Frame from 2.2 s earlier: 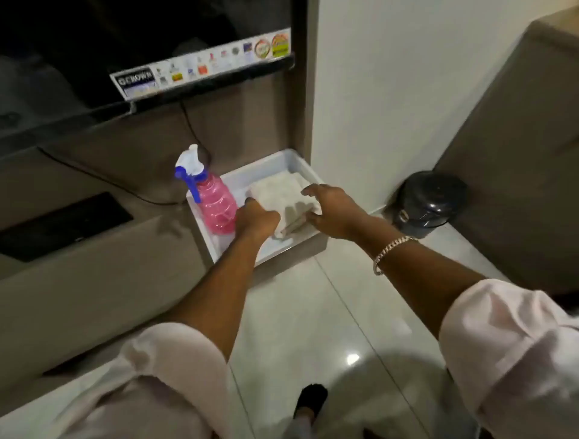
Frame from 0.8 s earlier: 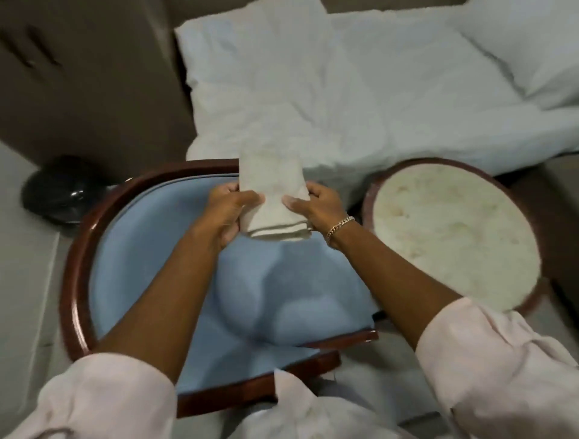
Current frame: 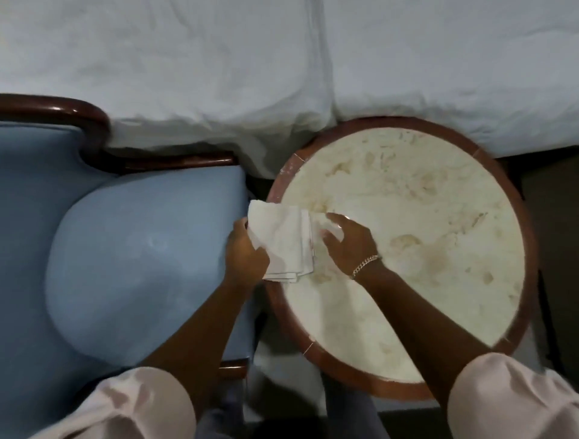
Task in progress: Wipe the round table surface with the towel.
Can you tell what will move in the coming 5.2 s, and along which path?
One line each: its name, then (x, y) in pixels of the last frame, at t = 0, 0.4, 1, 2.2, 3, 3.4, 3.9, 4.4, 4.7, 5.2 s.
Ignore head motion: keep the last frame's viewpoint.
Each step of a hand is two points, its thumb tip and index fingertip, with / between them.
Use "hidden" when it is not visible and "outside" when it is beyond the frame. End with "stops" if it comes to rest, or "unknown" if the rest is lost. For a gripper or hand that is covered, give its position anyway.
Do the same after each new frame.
folded white towel: (284, 241) (293, 202) (295, 204) (289, 308) (320, 336) (304, 327) (421, 369) (470, 328) (449, 211) (443, 166)
left hand: (259, 250)/(246, 225) (315, 200)/(288, 175) (316, 210)/(295, 181) (307, 301)/(271, 288) (306, 341)/(289, 329) (240, 307)/(228, 297) (334, 280)/(320, 244) (368, 238)/(355, 199) (368, 235)/(356, 195) (367, 235)/(353, 195)
right hand: (324, 233)/(330, 216) (336, 258)/(365, 191) (336, 260)/(363, 189) (337, 263)/(359, 192) (330, 274)/(334, 235) (292, 364)/(274, 326) (392, 380)/(410, 344) (445, 316)/(477, 302) (419, 210)/(445, 189) (413, 162)/(439, 142)

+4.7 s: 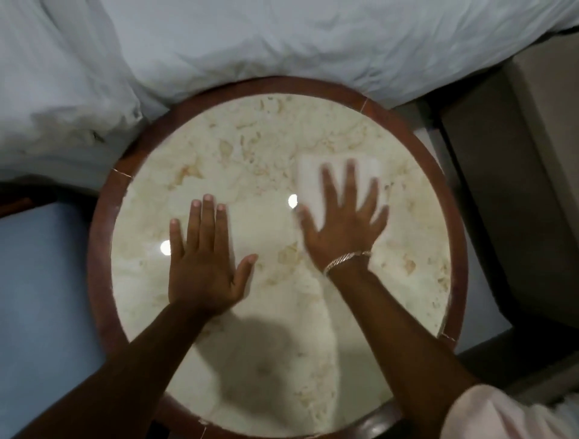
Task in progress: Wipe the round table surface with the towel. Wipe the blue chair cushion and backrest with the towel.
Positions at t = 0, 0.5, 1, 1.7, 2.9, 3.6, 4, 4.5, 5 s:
folded white towel: (340, 197) (322, 137) (285, 164) (178, 314) outside (28, 274) outside outside outside
left hand: (250, 254)/(218, 205) (250, 255)/(216, 207) (249, 252)/(220, 207) (52, 319)/(18, 262) outside outside outside outside unknown
right hand: (303, 205)/(330, 168) (282, 141)/(309, 105) (246, 173)/(261, 127) (156, 345)/(159, 288) outside outside/(29, 233) outside outside outside

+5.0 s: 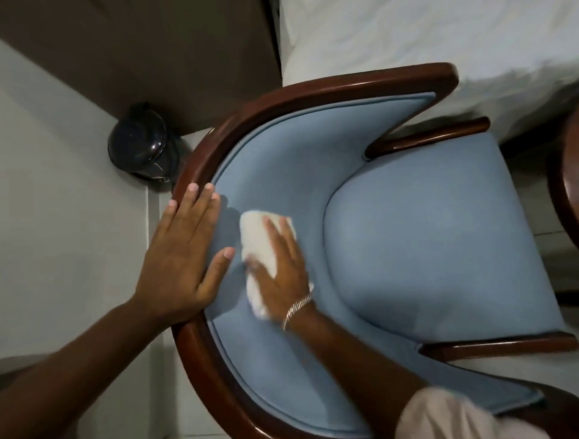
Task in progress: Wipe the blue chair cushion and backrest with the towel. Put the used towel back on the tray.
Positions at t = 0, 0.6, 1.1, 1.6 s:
folded white towel: (270, 262) (275, 212) (190, 322) outside
left hand: (229, 245)/(214, 195) (230, 244)/(211, 191) (64, 318)/(162, 281) outside
right hand: (252, 252)/(269, 215) (267, 206)/(288, 178) (178, 297)/(173, 251) outside

